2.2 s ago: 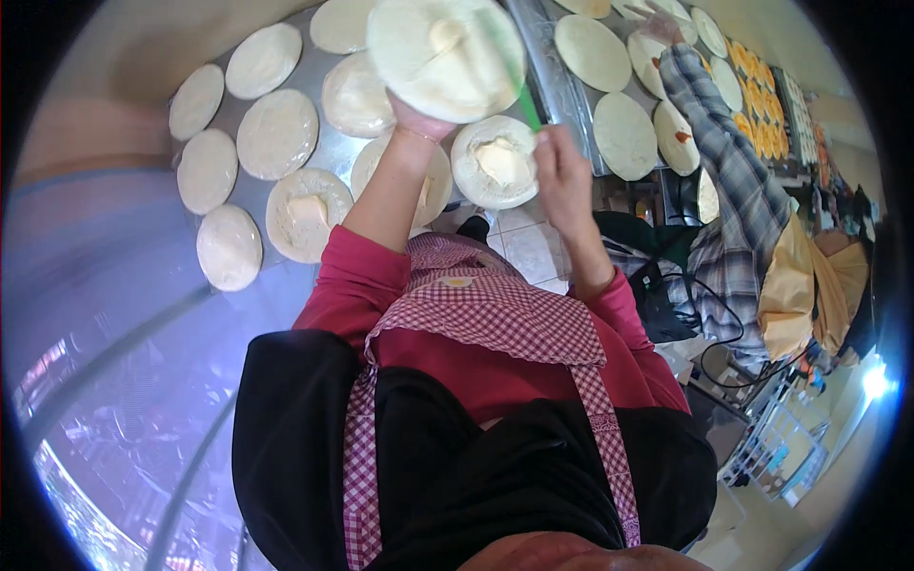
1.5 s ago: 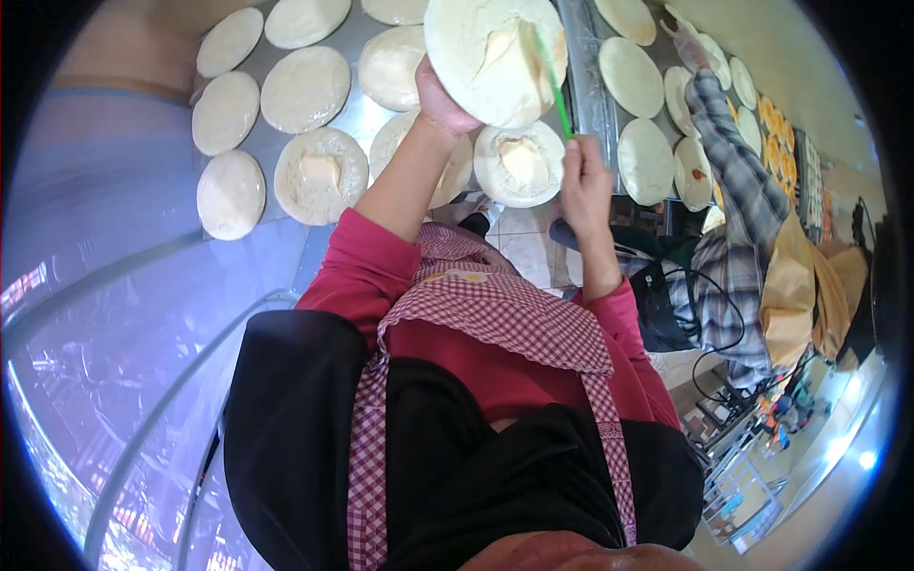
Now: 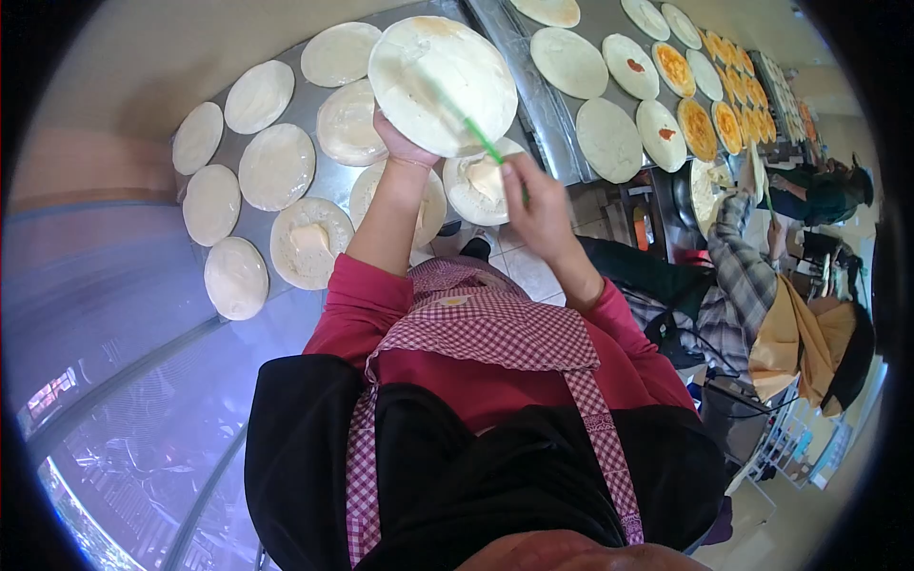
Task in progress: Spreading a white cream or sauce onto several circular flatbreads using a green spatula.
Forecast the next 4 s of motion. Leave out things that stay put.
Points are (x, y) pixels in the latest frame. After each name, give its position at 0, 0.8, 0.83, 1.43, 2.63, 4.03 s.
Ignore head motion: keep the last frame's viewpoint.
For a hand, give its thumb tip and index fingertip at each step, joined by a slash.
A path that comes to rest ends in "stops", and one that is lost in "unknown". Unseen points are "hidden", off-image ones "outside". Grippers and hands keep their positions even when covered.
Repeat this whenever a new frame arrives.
green spatula: (477, 133) (434, 167) (433, 167) (479, 145) (556, 123) (593, 84)
round flatbread with a browned patch: (443, 86) (431, 84) (429, 82) (430, 64) (450, 56) (531, 53)
left hand: (375, 89)/(414, 55) (382, 76)/(423, 50) (378, 76)/(420, 49) (373, 67)/(419, 31) (395, 57)/(440, 25) (467, 37)/(513, 19)
right hand: (504, 169)/(507, 171) (485, 193)/(488, 191) (481, 200)/(484, 198) (514, 186)/(515, 183) (573, 169)/(561, 171) (605, 138)/(606, 140)

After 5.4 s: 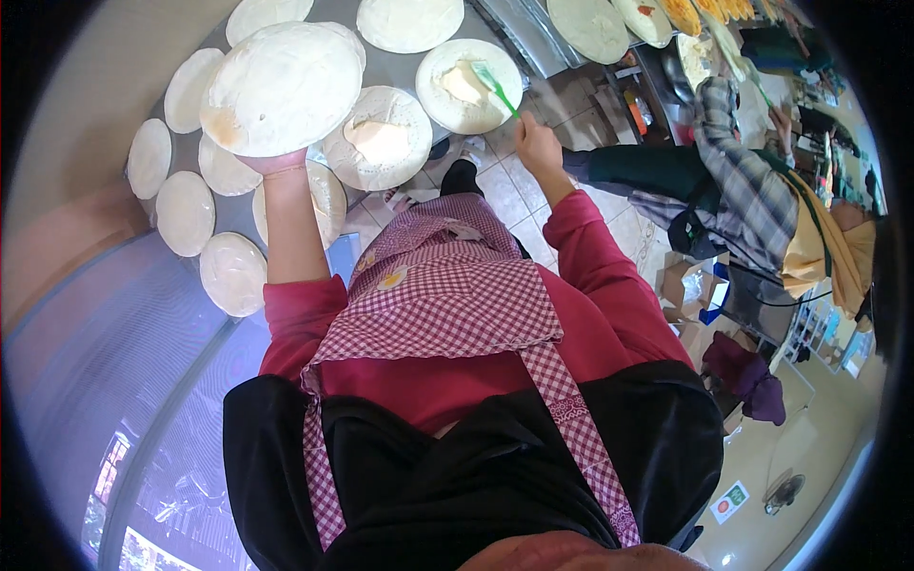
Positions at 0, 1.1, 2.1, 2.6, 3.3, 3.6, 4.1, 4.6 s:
green spatula: (501, 96) (479, 133) (422, 55) (375, 96) (380, 81) (395, 127) (340, 140) (399, 107)
round flatbread with a browned patch: (281, 89) (281, 91) (362, 74) (363, 82) (372, 80) (330, 66) (298, 43) (279, 19)
left hand: (216, 114)/(244, 64) (227, 100)/(265, 50) (291, 64)/(339, 28) (300, 58)/(344, 31) (309, 52)/(353, 30) (255, 51)/(313, 14) (229, 55)/(271, 5) (207, 49)/outside
right hand: (520, 122)/(526, 124) (498, 149)/(481, 163) (465, 110)/(468, 108) (441, 131)/(439, 121) (452, 111)/(450, 102) (466, 145)/(463, 139) (410, 171)/(412, 169) (454, 155)/(458, 153)

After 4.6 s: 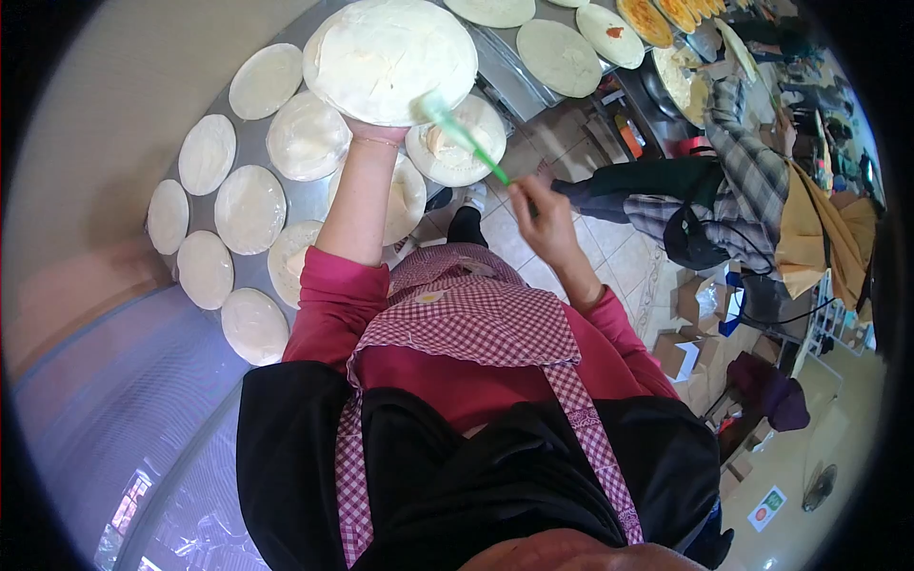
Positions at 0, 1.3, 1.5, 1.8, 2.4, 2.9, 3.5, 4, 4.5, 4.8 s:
green spatula: (476, 148) (449, 78) (517, 79) (419, 126) (422, 138) (427, 148) (398, 155) (379, 141) (385, 121) (410, 114)
round flatbread with a browned patch: (391, 61) (456, 98) (441, 91) (434, 89) (422, 88) (373, 70) (384, 90) (393, 76) (407, 71) (422, 64)
left hand: (327, 69)/(370, 26) (393, 78)/(433, 58) (377, 78)/(418, 49) (374, 75)/(420, 47) (352, 78)/(400, 47) (326, 79)/(364, 41) (327, 95)/(376, 54) (347, 75)/(398, 44) (347, 65)/(407, 31) (351, 54)/(414, 21)
right hand: (512, 189)/(514, 188) (504, 129)/(500, 128) (539, 132)/(537, 133) (474, 174)/(472, 168) (478, 184)/(478, 176) (471, 206)/(472, 205) (449, 213)/(456, 210) (444, 196)/(441, 188) (459, 179)/(459, 166) (486, 161)/(488, 151)

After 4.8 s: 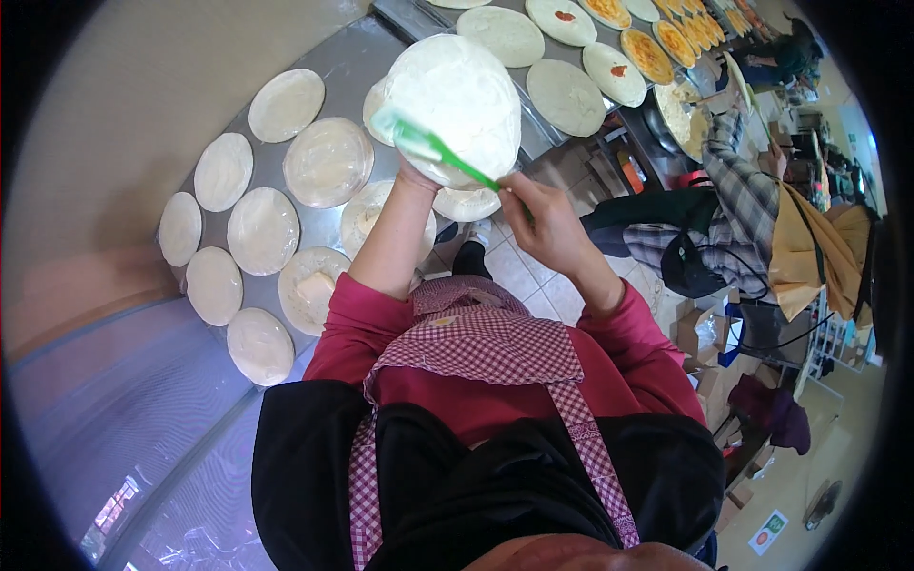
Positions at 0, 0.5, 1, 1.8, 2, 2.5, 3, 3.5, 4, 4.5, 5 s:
green spatula: (447, 156) (467, 152) (448, 188) (428, 206) (478, 148) (417, 191) (482, 180) (463, 130) (466, 62) (455, 52) (475, 65)
round flatbread with a browned patch: (453, 111) (465, 137) (452, 146) (410, 120) (399, 114) (404, 128) (357, 145) (338, 64) (353, 3) (357, 7) (355, 30)
left hand: (396, 98)/(448, 73) (413, 112)/(454, 94) (405, 113)/(441, 100) unknown
right hand: (505, 196)/(506, 188) (524, 189)/(525, 183) (507, 208)/(505, 200) (474, 241)/(474, 238) (502, 197)/(502, 198) (458, 229)/(456, 235) (502, 201)/(482, 211) (480, 140)/(467, 152) (481, 66)/(474, 73) (467, 54)/(461, 60) (488, 70)/(480, 77)

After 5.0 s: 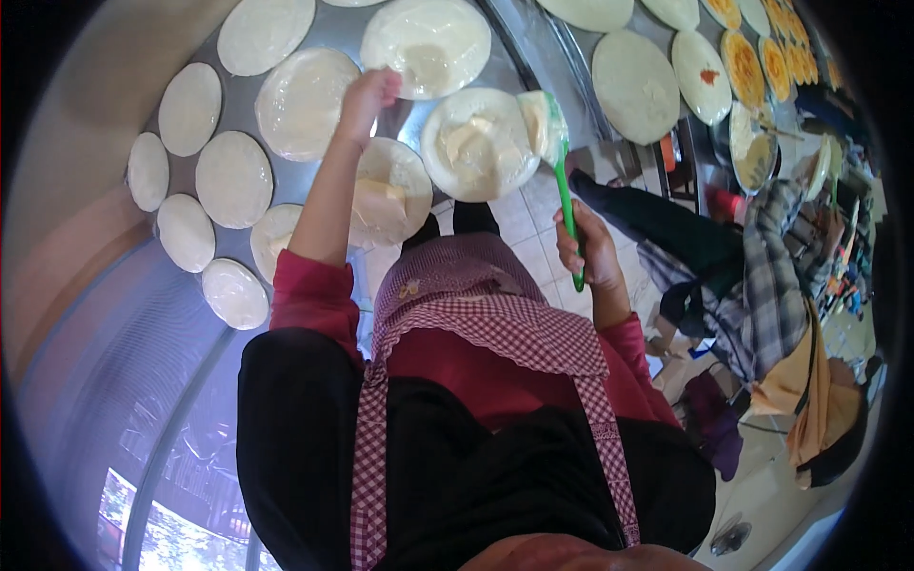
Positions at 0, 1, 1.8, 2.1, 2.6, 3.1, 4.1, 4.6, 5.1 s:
green spatula: (561, 178) (590, 366) (519, 433) (488, 474) (432, 496) (463, 483) (529, 451) (521, 456) (503, 457)
round pale flatbread: (480, 144) (502, 276) (454, 344) (428, 352) (405, 358) (430, 358) (494, 383) (493, 381) (506, 391)
left hand: (378, 64)/(391, 68) (482, 268)/(494, 243) (357, 347)/(430, 282) (343, 370)/(431, 298) (336, 385)/(423, 310) (343, 384)/(430, 304) (367, 397)/(470, 334) (346, 391)/(462, 324) (365, 405)/(473, 320)
right hand: (579, 204)/(559, 216) (591, 391)/(569, 395) (544, 460)/(551, 455) (519, 497)/(521, 489) (484, 514)/(492, 509) (507, 501)/(513, 498) (539, 471)/(547, 466) (533, 476)/(540, 470) (533, 476)/(540, 471)

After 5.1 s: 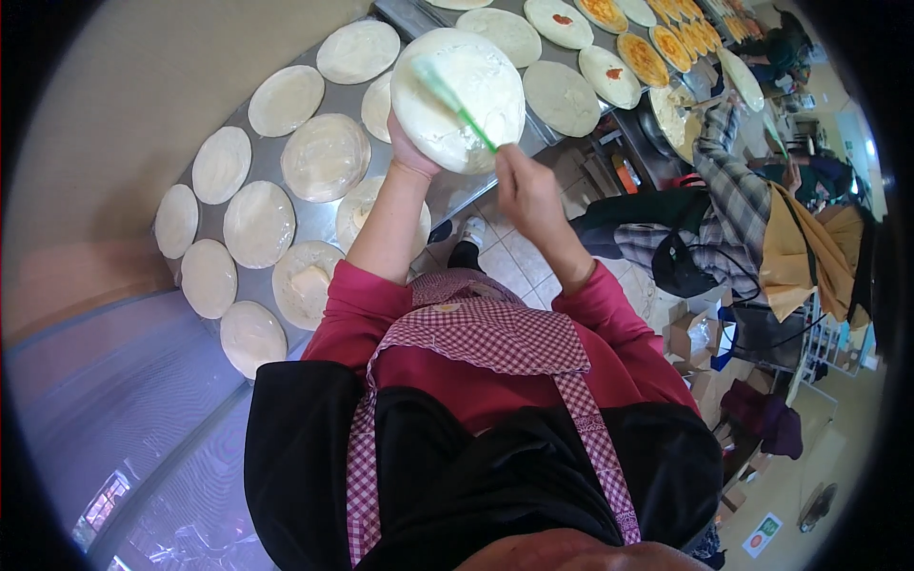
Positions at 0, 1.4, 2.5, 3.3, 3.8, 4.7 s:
green spatula: (463, 113) (509, 137) (501, 137) (451, 174) (460, 142) (445, 117)
round pale flatbread: (457, 100) (419, 90) (417, 82) (421, 83) (443, 88) (439, 86)
left hand: (392, 86)/(430, 64) (363, 83)/(402, 51) (361, 82)/(396, 52) (377, 90)/(406, 61) (388, 88)/(421, 62) (383, 79)/(426, 53)
right hand: (503, 159)/(506, 157) (535, 185)/(539, 184) (526, 182)/(527, 182) (494, 214)/(498, 210) (503, 186)/(506, 184) (490, 166)/(495, 160)

